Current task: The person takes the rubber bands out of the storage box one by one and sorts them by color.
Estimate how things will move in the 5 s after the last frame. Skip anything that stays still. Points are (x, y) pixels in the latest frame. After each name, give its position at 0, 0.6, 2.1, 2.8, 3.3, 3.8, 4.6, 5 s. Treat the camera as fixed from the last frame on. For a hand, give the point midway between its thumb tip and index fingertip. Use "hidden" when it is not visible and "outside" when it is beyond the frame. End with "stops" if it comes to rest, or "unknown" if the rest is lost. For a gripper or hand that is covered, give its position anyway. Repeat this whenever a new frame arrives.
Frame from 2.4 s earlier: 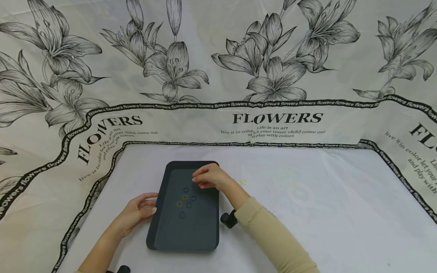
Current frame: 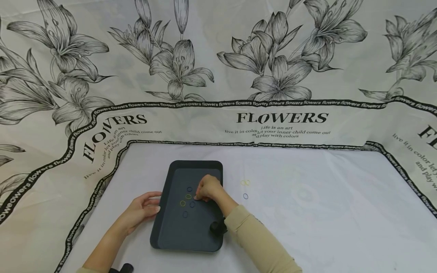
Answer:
blue rubber band: (196, 198) (196, 197) (199, 186) (204, 184) (209, 184) (214, 181) (225, 180) (234, 181)
right hand: (204, 196) (204, 195) (206, 183) (211, 182) (217, 180) (221, 179) (233, 179) (242, 180)

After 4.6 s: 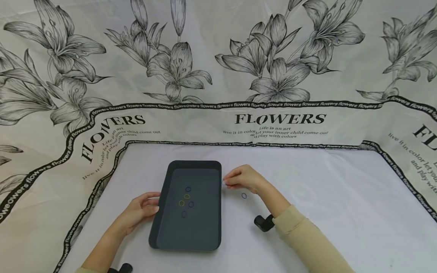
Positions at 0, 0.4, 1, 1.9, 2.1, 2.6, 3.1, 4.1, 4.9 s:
blue rubber band: (223, 182) (232, 183) (246, 191) (251, 195) stops
right hand: (231, 181) (240, 181) (254, 189) (257, 194) (256, 193) (257, 191) (253, 183) (230, 172) (207, 173)

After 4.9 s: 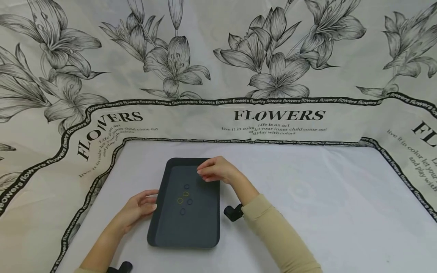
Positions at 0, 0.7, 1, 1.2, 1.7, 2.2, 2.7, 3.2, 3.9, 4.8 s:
blue rubber band: (189, 202) (189, 202) (189, 202) (189, 202) (189, 202) (188, 201) (188, 200) (185, 197) (191, 190) (203, 186)
right hand: (205, 171) (194, 179) (191, 183) (192, 186) (196, 196) (196, 199) (196, 198) (194, 195) (198, 188) (211, 182)

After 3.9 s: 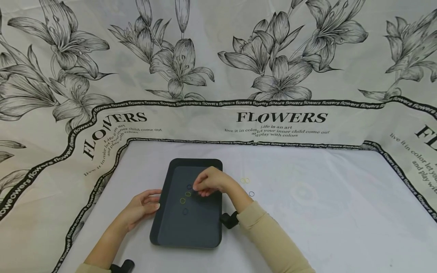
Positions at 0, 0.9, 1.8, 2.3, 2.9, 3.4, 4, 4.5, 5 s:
blue rubber band: (194, 190) (206, 186) (226, 181) (236, 182) (246, 186) (258, 191) stops
right hand: (201, 188) (214, 182) (235, 180) (244, 182) (254, 185) (264, 189) (263, 191) (264, 191) (261, 188)

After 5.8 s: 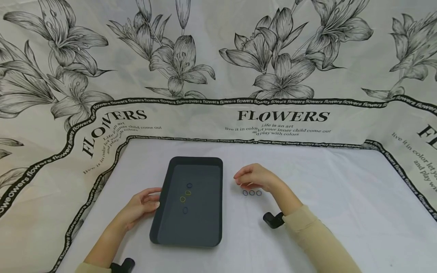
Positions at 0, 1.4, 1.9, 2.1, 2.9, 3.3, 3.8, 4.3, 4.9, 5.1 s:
right hand: (243, 180) (205, 182) (194, 187) (192, 190) (189, 205) (191, 208) (192, 208) (191, 210) (190, 201) (190, 200)

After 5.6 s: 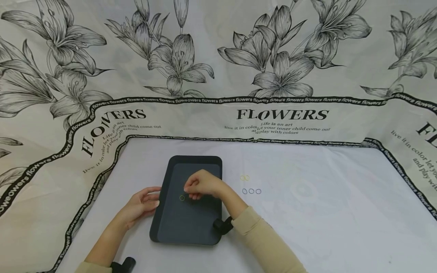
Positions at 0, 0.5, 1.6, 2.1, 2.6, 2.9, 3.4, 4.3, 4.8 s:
blue rubber band: (184, 193) (187, 190) (200, 183) (209, 181) (219, 181) (223, 181) (233, 182) (252, 185) (260, 188)
right hand: (192, 191) (195, 188) (208, 181) (217, 179) (227, 179) (231, 180) (240, 181) (259, 184) (267, 188)

